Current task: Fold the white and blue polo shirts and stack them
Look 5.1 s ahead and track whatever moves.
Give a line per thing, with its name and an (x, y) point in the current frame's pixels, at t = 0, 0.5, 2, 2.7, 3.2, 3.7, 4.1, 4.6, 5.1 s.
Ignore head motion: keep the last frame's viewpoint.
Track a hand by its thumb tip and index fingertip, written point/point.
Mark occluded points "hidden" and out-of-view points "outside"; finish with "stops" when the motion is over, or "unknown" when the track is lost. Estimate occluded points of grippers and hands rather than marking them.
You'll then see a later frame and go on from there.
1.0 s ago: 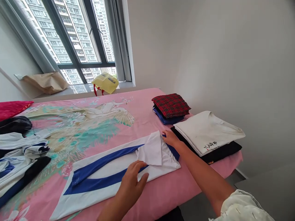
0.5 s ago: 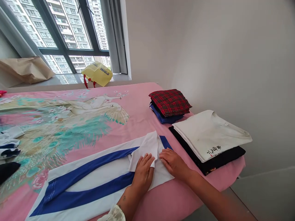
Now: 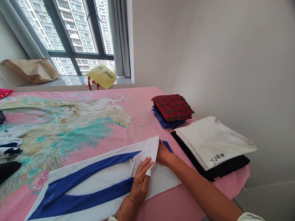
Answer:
white and blue polo shirt: (115, 176) (113, 177) (117, 174) (116, 175) (115, 175) (116, 175) (115, 176) (112, 184) (112, 184)
left hand: (148, 173)/(154, 163) (157, 181)/(162, 169) (151, 154)/(146, 146) (151, 179)/(157, 169) (150, 169)/(155, 164) (152, 178)/(157, 171) (146, 169)/(146, 158) (146, 175)/(143, 159) (122, 187)/(122, 173)
right hand: (150, 154)/(145, 146) (164, 137)/(163, 135) (159, 134)/(162, 139) (162, 138)/(161, 136) (162, 142)/(161, 137) (161, 137)/(161, 135) (150, 143)/(149, 138) (145, 149)/(154, 139) (147, 149)/(154, 139)

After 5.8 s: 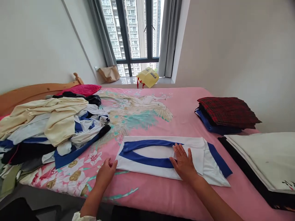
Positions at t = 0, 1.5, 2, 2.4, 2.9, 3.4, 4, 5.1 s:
white and blue polo shirt: (168, 158) (159, 153) (155, 147) (155, 149) (160, 154) (163, 153) (165, 153) (173, 158)
left hand: (117, 160)/(112, 158) (115, 146)/(124, 144) unknown
right hand: (171, 157)/(173, 146) (123, 151)/(125, 143) (121, 151)/(128, 138) (120, 150)/(127, 140) (122, 149)/(127, 141) (130, 139)/(132, 135) (125, 141)/(128, 135) (140, 137)/(142, 134)

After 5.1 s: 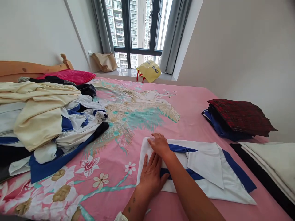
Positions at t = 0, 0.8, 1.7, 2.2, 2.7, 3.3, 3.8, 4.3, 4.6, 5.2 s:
white and blue polo shirt: (194, 169) (193, 166) (220, 159) (217, 158) (221, 159) (220, 163) stops
left hand: (168, 173)/(164, 152) (144, 180)/(146, 170) (209, 163)/(209, 152) (244, 176)/(236, 161) (241, 175)/(236, 162) (228, 198)/(230, 178) (222, 213)/(221, 187) (206, 200)/(210, 188) (197, 181)/(210, 177) (213, 186)/(209, 171)
right hand: (148, 140)/(150, 135) (141, 151)/(144, 142) unknown

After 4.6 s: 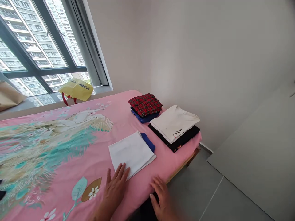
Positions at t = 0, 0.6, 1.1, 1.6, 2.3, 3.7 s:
white and blue polo shirt: (131, 153) (131, 153) (131, 153) (132, 154) (130, 156) (113, 170)
left hand: (117, 182)/(129, 169) (130, 175)/(130, 164) (148, 161)/(144, 149) (147, 158)/(147, 147) (135, 135)/(132, 140) (71, 200)/(68, 205)
right hand: (152, 194)/(151, 183) (156, 188)/(154, 183) (161, 186)/(158, 183) (156, 155)/(155, 153) (132, 155)/(132, 154) (138, 174)/(138, 175)

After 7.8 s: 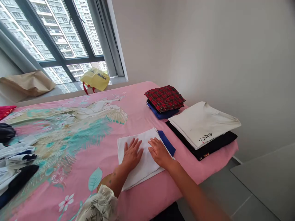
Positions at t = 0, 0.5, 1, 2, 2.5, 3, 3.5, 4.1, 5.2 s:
white and blue polo shirt: (143, 157) (144, 158) (143, 157) (142, 160) (120, 143) (110, 149) (121, 186) stops
left hand: (141, 149)/(141, 140) (123, 142)/(120, 144) (118, 167)/(118, 175) (131, 182)/(130, 181) (95, 143)/(98, 139) (92, 173)/(98, 166) outside outside outside
right hand: (150, 148)/(148, 142) (149, 155)/(147, 147) (149, 155)/(147, 147) (126, 151)/(121, 148) (120, 119)/(119, 117) (131, 147)/(127, 148) (154, 191)/(145, 189) (152, 202)/(154, 195) (151, 197)/(158, 205)

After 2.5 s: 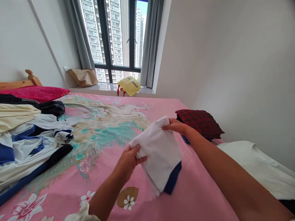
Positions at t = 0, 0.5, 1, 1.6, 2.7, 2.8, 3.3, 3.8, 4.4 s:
white and blue polo shirt: (159, 153) (143, 155) (147, 204) (149, 207) (148, 207) (147, 207) (147, 203) stops
left hand: (140, 145)/(140, 141) (125, 174)/(129, 169) outside outside outside outside (121, 167)/(124, 159) (128, 159)/(128, 161) (131, 160)/(129, 161)
right hand: (163, 129)/(159, 126) (164, 162)/(159, 161) outside outside outside outside (166, 164)/(164, 160) (159, 156)/(158, 157) (161, 155)/(161, 157)

